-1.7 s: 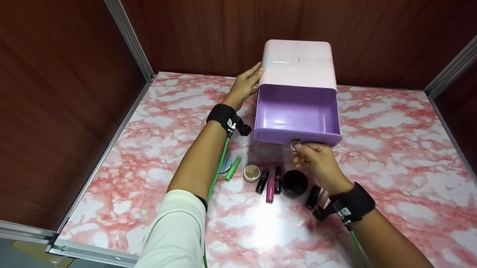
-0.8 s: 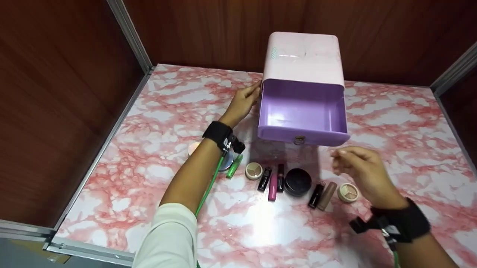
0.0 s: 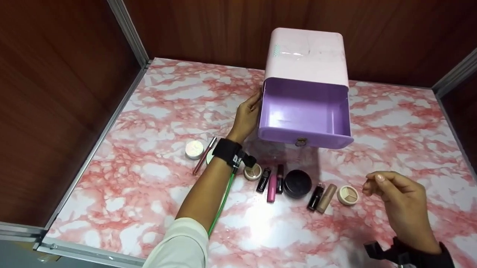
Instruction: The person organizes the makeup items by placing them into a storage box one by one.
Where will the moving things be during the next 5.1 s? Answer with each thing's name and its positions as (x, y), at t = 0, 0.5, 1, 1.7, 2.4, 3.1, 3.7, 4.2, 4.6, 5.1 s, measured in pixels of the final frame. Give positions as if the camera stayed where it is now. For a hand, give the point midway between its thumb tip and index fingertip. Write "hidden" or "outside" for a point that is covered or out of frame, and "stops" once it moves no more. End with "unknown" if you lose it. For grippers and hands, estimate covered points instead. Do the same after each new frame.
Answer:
round cream concealer pot: (347, 195) (347, 195) (346, 194) (355, 189) (355, 171) (311, 120) (280, 114) (275, 119) (273, 125) (276, 126)
right hand: (375, 174) (356, 178) (343, 190) (354, 187) (352, 169) (310, 120) (277, 114) (270, 117) (269, 118) (276, 113)

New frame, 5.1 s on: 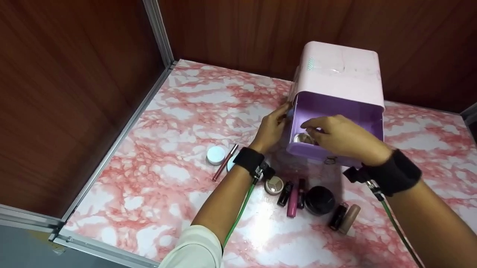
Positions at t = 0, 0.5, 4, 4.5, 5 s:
round cream concealer pot: (274, 185) (274, 185) (281, 182) (333, 167) (351, 135)
left hand: (292, 109) (291, 110) (293, 181) (342, 168) (366, 134)
right hand: (307, 127) (364, 111) (351, 145) (349, 144) unknown

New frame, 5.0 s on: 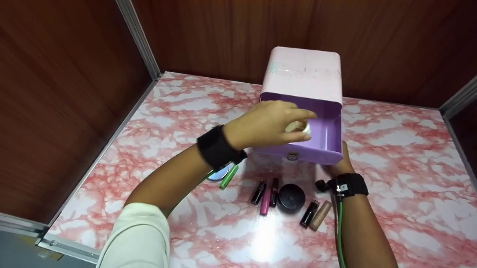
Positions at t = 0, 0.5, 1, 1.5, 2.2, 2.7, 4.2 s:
round cream concealer pot: (298, 130) (301, 132) (301, 134) (299, 137) (297, 142) stops
left hand: (315, 128) (310, 135) (311, 140) (304, 144) (304, 141) (302, 122) (209, 138)

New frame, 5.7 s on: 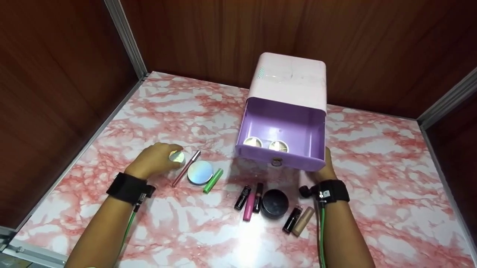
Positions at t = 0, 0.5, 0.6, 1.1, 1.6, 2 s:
small white round jar: (176, 158) (177, 161) (177, 160) (178, 160) (175, 144) (189, 122)
left hand: (187, 155) (188, 158) (187, 159) (187, 159) (185, 140) (200, 118)

